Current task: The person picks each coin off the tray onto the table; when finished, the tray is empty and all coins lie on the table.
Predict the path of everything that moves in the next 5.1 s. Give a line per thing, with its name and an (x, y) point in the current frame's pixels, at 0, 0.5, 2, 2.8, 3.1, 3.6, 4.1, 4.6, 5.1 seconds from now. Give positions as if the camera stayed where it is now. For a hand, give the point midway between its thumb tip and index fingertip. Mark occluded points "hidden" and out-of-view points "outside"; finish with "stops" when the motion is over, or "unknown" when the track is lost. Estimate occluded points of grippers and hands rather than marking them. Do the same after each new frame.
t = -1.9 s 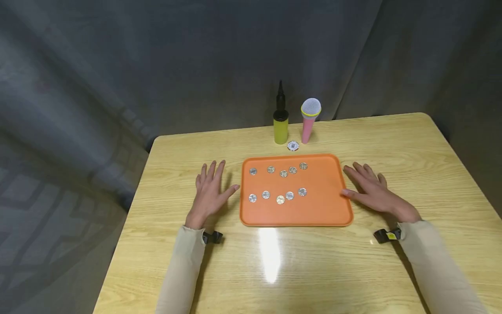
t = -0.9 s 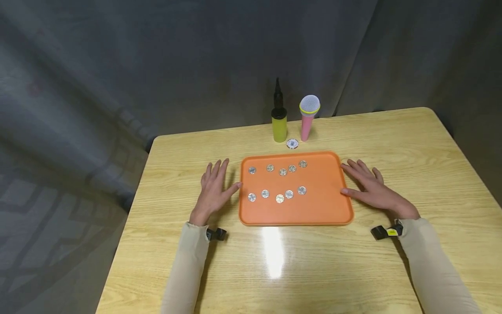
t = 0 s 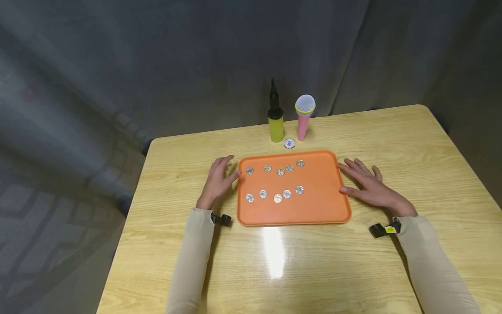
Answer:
silver coin: (250, 171) (250, 171) (250, 170) (250, 170) (250, 171) (250, 171) (246, 169) (236, 169) (230, 170)
left hand: (239, 164) (245, 166) (254, 169) (253, 171) (253, 171) (251, 170) (246, 167) (235, 167) (229, 169)

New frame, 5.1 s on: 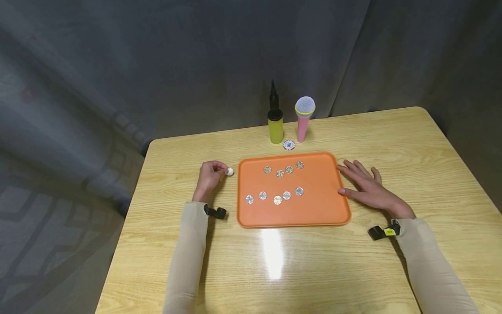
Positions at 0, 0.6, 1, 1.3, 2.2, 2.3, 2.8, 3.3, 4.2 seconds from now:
left hand: (229, 171) (230, 170) (231, 171) (232, 171) (228, 166) (229, 164) (237, 159) (249, 158) (268, 160)

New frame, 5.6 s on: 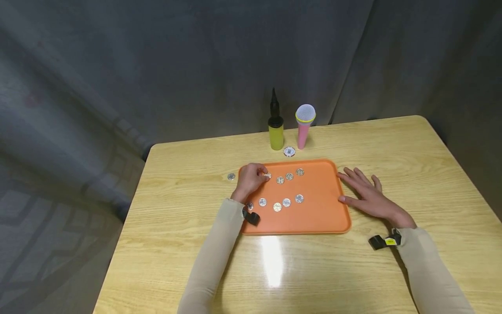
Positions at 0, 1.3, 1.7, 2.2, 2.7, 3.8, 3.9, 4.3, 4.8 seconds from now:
silver coin: (267, 176) (268, 177) (268, 176) (262, 174) (254, 173) (232, 175) (230, 175) (224, 176) (222, 177)
left hand: (272, 176) (269, 175) (266, 174) (262, 171) (253, 171) (230, 173) (228, 174) (222, 175) (222, 176)

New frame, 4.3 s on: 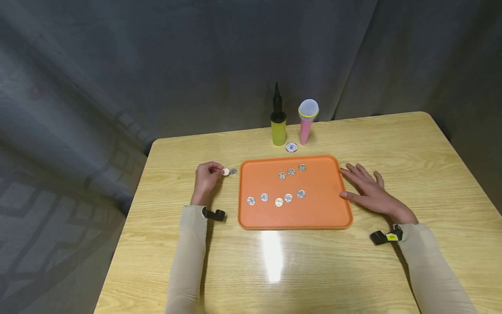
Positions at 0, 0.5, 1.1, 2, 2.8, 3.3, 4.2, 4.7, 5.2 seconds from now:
left hand: (224, 171) (224, 171) (224, 172) (223, 173) (230, 166) (246, 165) (277, 169) (286, 173) (290, 176)

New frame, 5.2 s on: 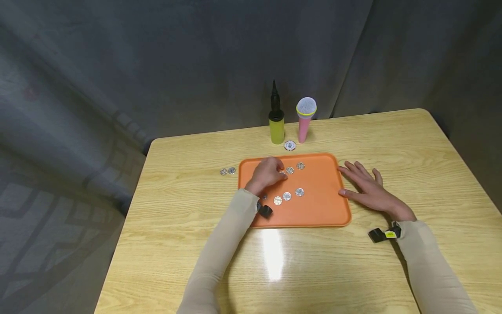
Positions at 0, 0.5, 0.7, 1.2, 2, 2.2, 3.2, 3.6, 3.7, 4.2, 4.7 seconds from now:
silver coin: (282, 174) (283, 173) (283, 173) (282, 173) (281, 173) (279, 173) (261, 171) (251, 171) (249, 170) (239, 170) (226, 170)
left hand: (288, 174) (287, 174) (286, 175) (286, 175) (282, 172) (281, 171) (261, 169) (250, 168) (248, 168) (237, 169) (224, 170)

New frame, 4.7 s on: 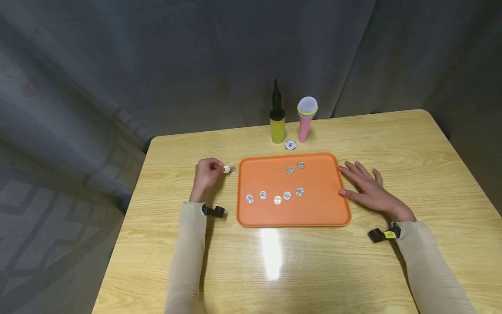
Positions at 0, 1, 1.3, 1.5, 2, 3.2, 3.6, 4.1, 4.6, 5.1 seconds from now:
silver coin: (226, 169) (213, 172) (214, 171) (214, 170) (214, 169) hidden hidden (215, 171) stops
left hand: (224, 169) (212, 172) (213, 170) (214, 170) (216, 169) (225, 162) (243, 159) (259, 159) (273, 160) (287, 161)

